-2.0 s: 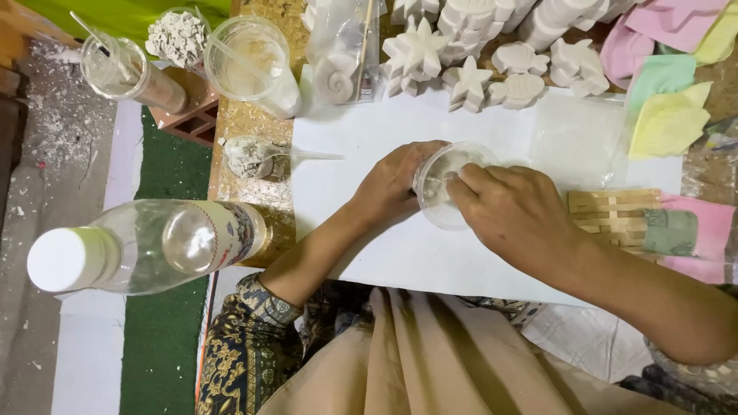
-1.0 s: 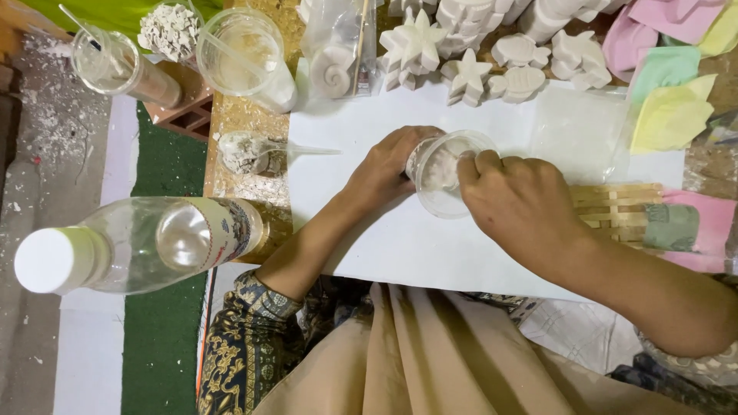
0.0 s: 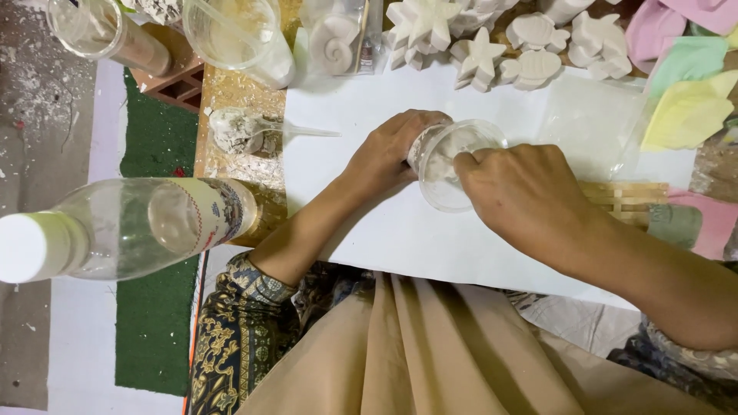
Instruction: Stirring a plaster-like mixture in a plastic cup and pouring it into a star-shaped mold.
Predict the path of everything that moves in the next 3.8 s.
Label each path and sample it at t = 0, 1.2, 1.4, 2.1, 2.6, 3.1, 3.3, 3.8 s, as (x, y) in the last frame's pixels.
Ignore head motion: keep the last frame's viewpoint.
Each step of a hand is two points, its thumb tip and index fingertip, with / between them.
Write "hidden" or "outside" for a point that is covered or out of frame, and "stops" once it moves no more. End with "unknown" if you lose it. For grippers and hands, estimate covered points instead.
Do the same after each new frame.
left hand: (453, 169)/(448, 124) (443, 159)/(444, 122) stops
right hand: (484, 163)/(494, 197) (484, 167)/(472, 175) (484, 177)/(464, 179) (469, 153)/(474, 190) (487, 153)/(481, 186) (487, 171)/(492, 199) (490, 155)/(485, 184) (479, 175)/(483, 200)

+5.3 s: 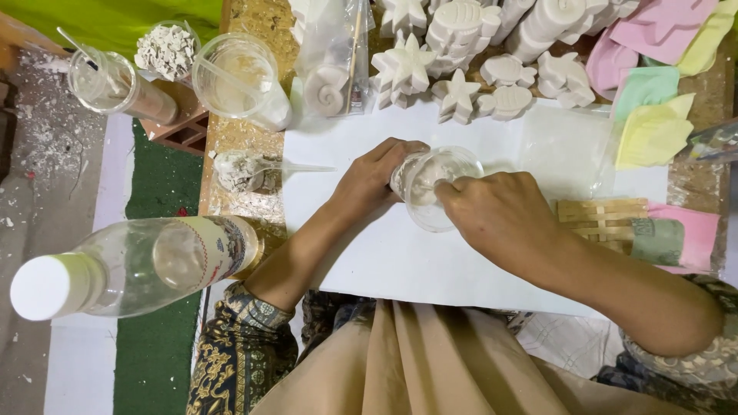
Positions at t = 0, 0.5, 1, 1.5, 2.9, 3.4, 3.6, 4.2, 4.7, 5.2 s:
left hand: (430, 185)/(427, 152) (429, 185)/(426, 148) (432, 187)/(426, 147) (431, 179)/(428, 147) (429, 180)/(428, 153) (430, 182)/(428, 152) (430, 187)/(427, 154) (431, 193)/(423, 152) (428, 201)/(425, 148) (423, 202)/(420, 147)
right hand: (466, 188)/(473, 222) (465, 183)/(472, 212) (458, 175)/(459, 207) (463, 175)/(465, 202) (462, 175)/(465, 203) (461, 176)/(458, 199) (452, 188)/(455, 210) (447, 177)/(452, 202) (457, 168)/(459, 193) (455, 176)/(458, 199)

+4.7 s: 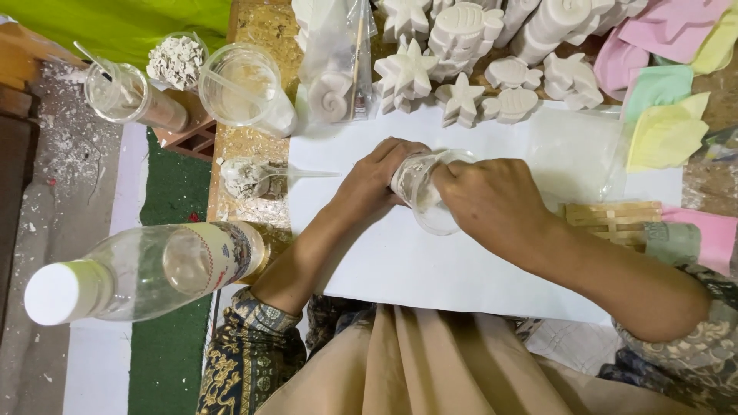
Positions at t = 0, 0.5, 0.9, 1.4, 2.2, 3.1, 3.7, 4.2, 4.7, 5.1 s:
small stirring stick: hidden hidden (429, 179) (434, 167) (424, 182) hidden hidden (421, 190) stops
left hand: (430, 206)/(427, 152) (425, 206)/(422, 152) (430, 206)/(421, 153) (428, 205)/(417, 152) (424, 204)/(416, 154) (420, 188)/(418, 152) (420, 187)/(419, 154) (421, 190)/(419, 154) stops
right hand: (458, 172)/(461, 197) (456, 180)/(460, 203) (460, 180)/(463, 208) (472, 154)/(478, 190) (457, 183)/(459, 210) (464, 179)/(460, 207) (465, 185)/(465, 213) (455, 191)/(459, 220) (461, 193)/(459, 218) (453, 195)/(457, 222)

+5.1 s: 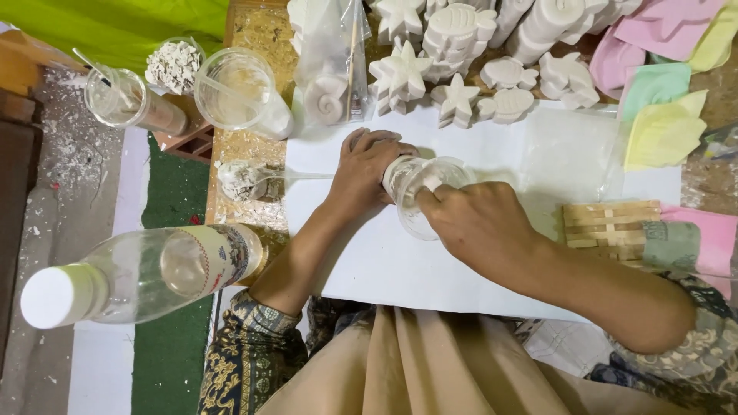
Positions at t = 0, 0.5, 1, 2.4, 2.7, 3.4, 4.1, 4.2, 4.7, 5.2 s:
left hand: (418, 195)/(414, 156) (416, 194)/(413, 154) (420, 202)/(413, 154) (416, 199)/(412, 152) (418, 199)/(412, 154) (418, 203)/(411, 156) (411, 186)/(407, 149) (405, 180)/(407, 149) (407, 181)/(408, 154) (416, 193)/(406, 161)
right hand: (447, 196)/(451, 223) (449, 193)/(451, 216) (458, 192)/(461, 216) (450, 191)/(452, 217) (459, 175)/(454, 206) (447, 178)/(445, 206) (455, 175)/(454, 205) (457, 183)/(460, 211) (449, 189)/(456, 217) (445, 189)/(448, 216)

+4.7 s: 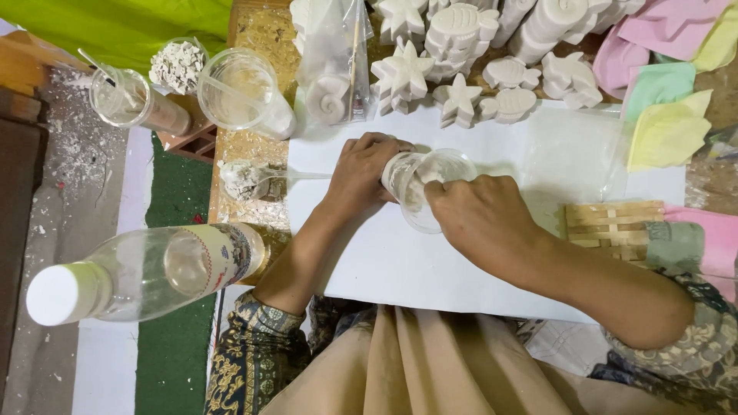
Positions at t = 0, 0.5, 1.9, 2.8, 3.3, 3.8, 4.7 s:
left hand: (409, 181)/(410, 154) (417, 193)/(407, 161) (406, 179)/(411, 155) (405, 181)/(409, 157) (413, 186)/(411, 154) (415, 190)/(410, 155) (416, 205)/(410, 154)
right hand: (451, 189)/(458, 217) (446, 189)/(449, 216) (454, 190)/(462, 221) (460, 177)/(455, 202) (464, 178)/(462, 203) (460, 183)/(462, 207) (471, 190)/(466, 215)

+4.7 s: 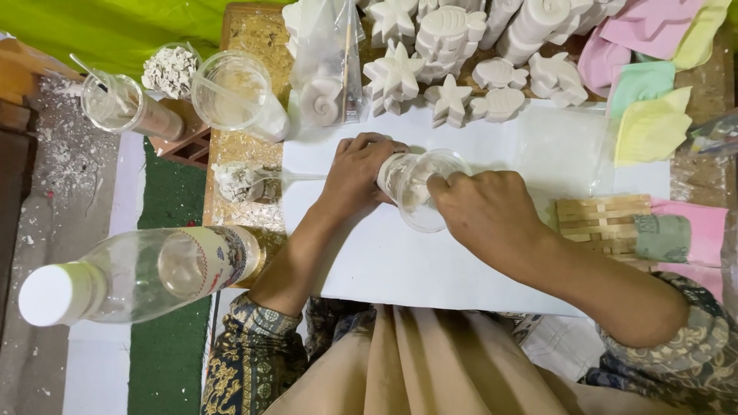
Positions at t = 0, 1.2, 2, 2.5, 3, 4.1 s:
small stirring stick: (424, 182) (429, 194) (419, 183) (422, 187) (420, 190) (424, 200)
left hand: (411, 203)/(404, 153) (414, 217)/(408, 157) (409, 216)/(408, 157) (409, 223)/(411, 160) (408, 220)/(407, 160) (411, 216)/(409, 158)
right hand: (465, 186)/(460, 210) (450, 188)/(461, 215) (440, 181)/(446, 207) (438, 184)/(452, 212) (440, 183)/(444, 203) (440, 193)/(456, 221)

